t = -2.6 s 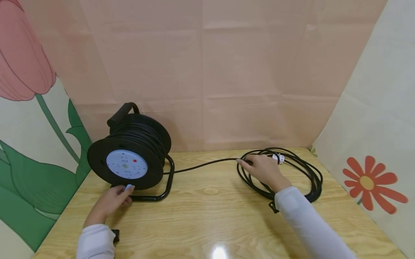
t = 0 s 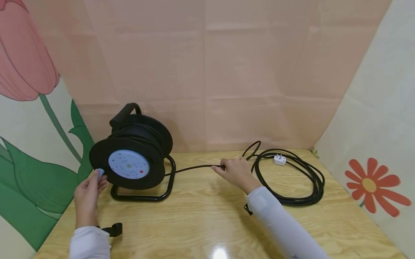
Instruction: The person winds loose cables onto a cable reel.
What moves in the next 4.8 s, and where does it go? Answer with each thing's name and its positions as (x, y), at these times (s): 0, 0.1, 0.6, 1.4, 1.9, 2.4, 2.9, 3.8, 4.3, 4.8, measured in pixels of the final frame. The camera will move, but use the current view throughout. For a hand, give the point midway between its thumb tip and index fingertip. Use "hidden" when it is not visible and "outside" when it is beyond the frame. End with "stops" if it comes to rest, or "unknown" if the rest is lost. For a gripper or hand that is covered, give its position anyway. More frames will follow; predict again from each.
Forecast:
left hand: (111, 172) (109, 170) (105, 165) (104, 153) (110, 144) (119, 143) (137, 144) (162, 155) (171, 165) (173, 172)
right hand: (229, 171) (227, 171) (223, 172) (220, 169) (215, 169) (215, 170) (211, 167) (198, 170) (192, 174) (188, 179)

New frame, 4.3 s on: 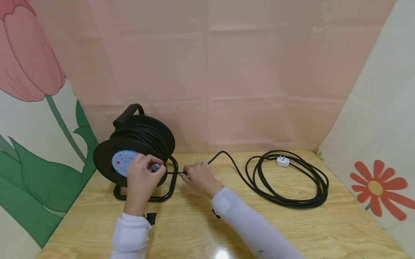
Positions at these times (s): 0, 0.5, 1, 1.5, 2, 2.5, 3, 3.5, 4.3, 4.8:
left hand: (173, 165) (175, 172) (176, 176) (175, 175) (175, 176) (175, 178) (175, 176) (172, 179) (168, 187) (164, 190)
right hand: (194, 174) (190, 179) (193, 186) (215, 183) (241, 185) (270, 183) (307, 182) (304, 174) (293, 160) (290, 158)

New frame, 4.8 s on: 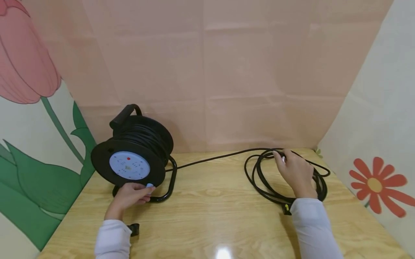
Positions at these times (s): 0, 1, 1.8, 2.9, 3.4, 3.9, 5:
left hand: (163, 190) (152, 192) (142, 190) (124, 184) (117, 177) (109, 171) (104, 159)
right hand: (289, 156) (282, 158) (271, 159) (258, 166) (252, 171) (245, 175) (244, 176)

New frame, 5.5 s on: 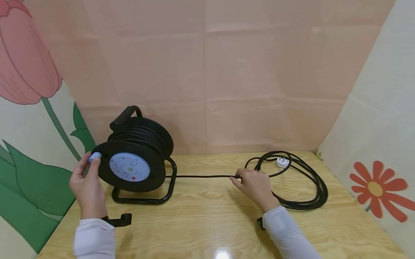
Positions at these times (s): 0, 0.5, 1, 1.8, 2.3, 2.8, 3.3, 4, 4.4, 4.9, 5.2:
left hand: (105, 154) (116, 149) (129, 148) (143, 151) (151, 155) (162, 161) (169, 169) (171, 178) (169, 185) (164, 190) (163, 191)
right hand: (245, 178) (242, 178) (241, 177) (234, 172) (226, 170) (217, 171) (208, 173) (200, 175) (193, 178) (187, 178) (188, 180)

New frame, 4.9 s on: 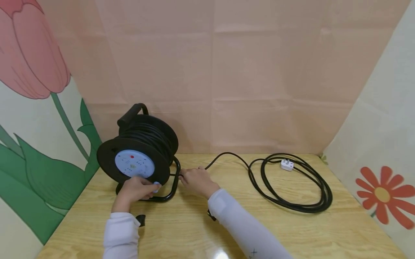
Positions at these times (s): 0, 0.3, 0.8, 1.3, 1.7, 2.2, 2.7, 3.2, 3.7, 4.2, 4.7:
black power cable with white plug: (274, 179) (275, 180) (277, 183) (283, 186) (284, 187) (284, 185) (286, 179) (285, 175) (285, 175) (284, 175) hidden
left hand: (168, 189) (167, 189) (165, 189) (163, 190) (161, 191) (160, 191) (159, 191) (157, 191) (157, 192) (147, 189) unknown
right hand: (191, 177) (192, 179) (198, 189) (228, 183) (243, 182) (258, 183) (279, 184) (300, 183) (309, 174) (305, 174) unknown

